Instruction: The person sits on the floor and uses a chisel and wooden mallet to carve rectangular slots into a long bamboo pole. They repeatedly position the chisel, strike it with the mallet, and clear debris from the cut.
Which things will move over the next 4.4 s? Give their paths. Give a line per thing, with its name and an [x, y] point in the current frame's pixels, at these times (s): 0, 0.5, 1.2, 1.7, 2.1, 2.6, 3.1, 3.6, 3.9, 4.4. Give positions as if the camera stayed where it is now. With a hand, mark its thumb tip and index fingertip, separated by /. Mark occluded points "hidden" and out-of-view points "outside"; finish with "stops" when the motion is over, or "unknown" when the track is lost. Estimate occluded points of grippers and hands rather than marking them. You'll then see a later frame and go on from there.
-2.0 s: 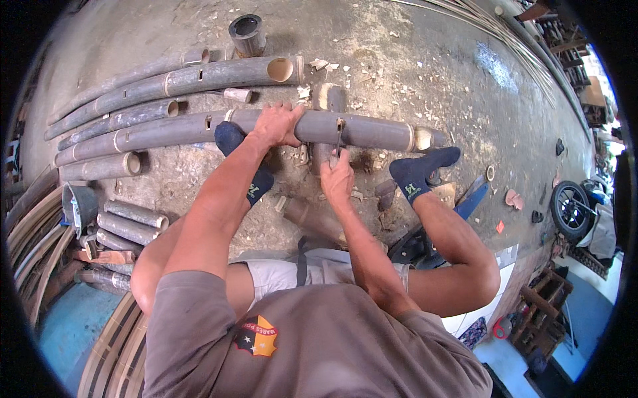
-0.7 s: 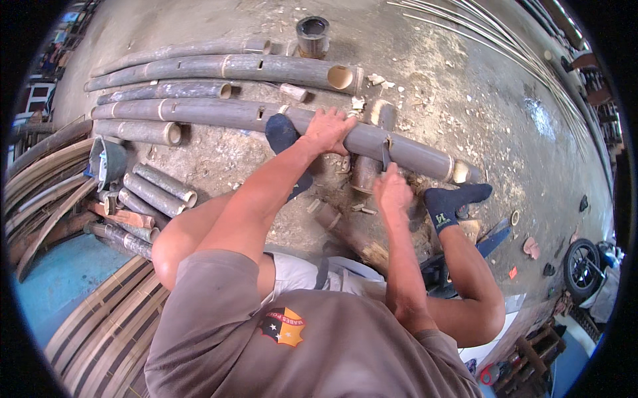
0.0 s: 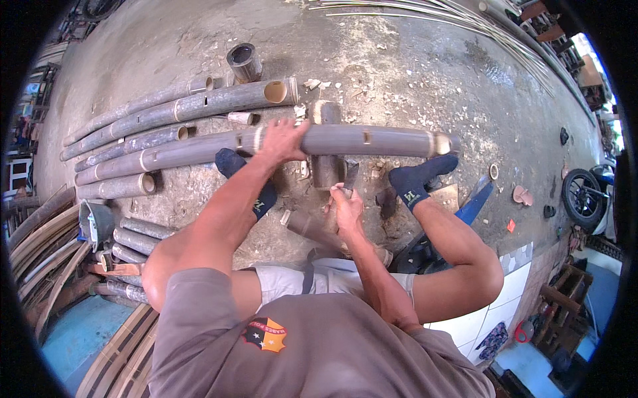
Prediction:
long slotted bamboo pole: [221, 146] [257, 147] [284, 145] [290, 142] [288, 142] [287, 141] [274, 147] stops
wooden-handled carving knife: [348, 189] [331, 183] [325, 171] [317, 171] [330, 164] [387, 209] [519, 295] [520, 268] hidden hidden
left hand: [301, 158]/[308, 125] [281, 160]/[281, 123] [288, 162]/[292, 132] [286, 161]/[289, 130] [287, 162]/[291, 130] [291, 162]/[285, 126] [316, 186]/[302, 162] [344, 261]/[336, 220] [252, 341]/[246, 280] [268, 326]/[252, 274]
right hand: [333, 188]/[336, 187] [318, 189]/[321, 186] [318, 174]/[325, 171] [307, 163]/[311, 165] [319, 168]/[327, 163] [379, 202]/[378, 195] [541, 299]/[542, 272] [538, 263]/[534, 244] [485, 227]/[476, 217] [407, 194]/[402, 197]

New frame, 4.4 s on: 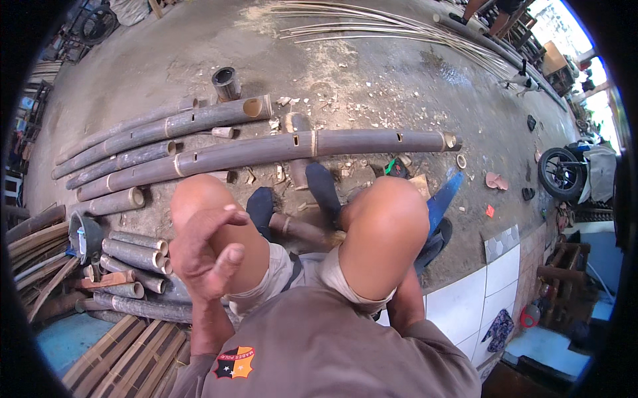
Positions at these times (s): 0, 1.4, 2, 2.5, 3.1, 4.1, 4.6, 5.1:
wooden-handled carving knife: hidden [364, 157] [363, 158] [365, 161] [368, 161] [391, 165] [518, 150] [482, 157]
left hand: [238, 249]/[226, 205] [218, 264]/[212, 236] [202, 262]/[203, 231] [216, 256]/[210, 228] [218, 252]/[213, 227] [238, 246]/[224, 227] [224, 257]/[216, 244] [200, 259]/[195, 251]
right hand: [372, 179]/[369, 185] [360, 158]/[366, 165] [358, 160]/[363, 166] [358, 161]/[363, 171] [361, 173]/[365, 181] [364, 212]/[359, 212] [539, 133]/[525, 109] [507, 135]/[485, 109]

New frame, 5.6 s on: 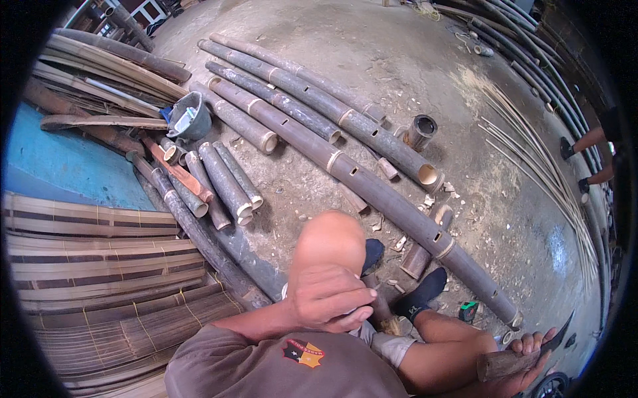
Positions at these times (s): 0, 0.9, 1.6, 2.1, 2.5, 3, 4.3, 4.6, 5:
left hand: [369, 303]/[373, 293] [396, 321]/[401, 311] [397, 322]/[400, 313] [398, 325]/[401, 314] [396, 323]/[402, 314] [396, 323]/[402, 314] [400, 325]/[404, 316] [347, 208]/[364, 197] [363, 168]/[336, 174]

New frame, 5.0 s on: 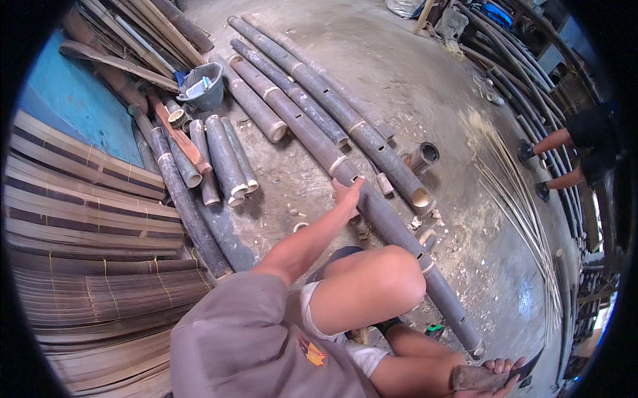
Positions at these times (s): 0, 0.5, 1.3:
left hand: [361, 177]/[333, 178] [368, 185]/[328, 181] [376, 238]/[397, 217]
right hand: [520, 378]/[522, 359] [519, 383]/[521, 360] [514, 389]/[517, 367]

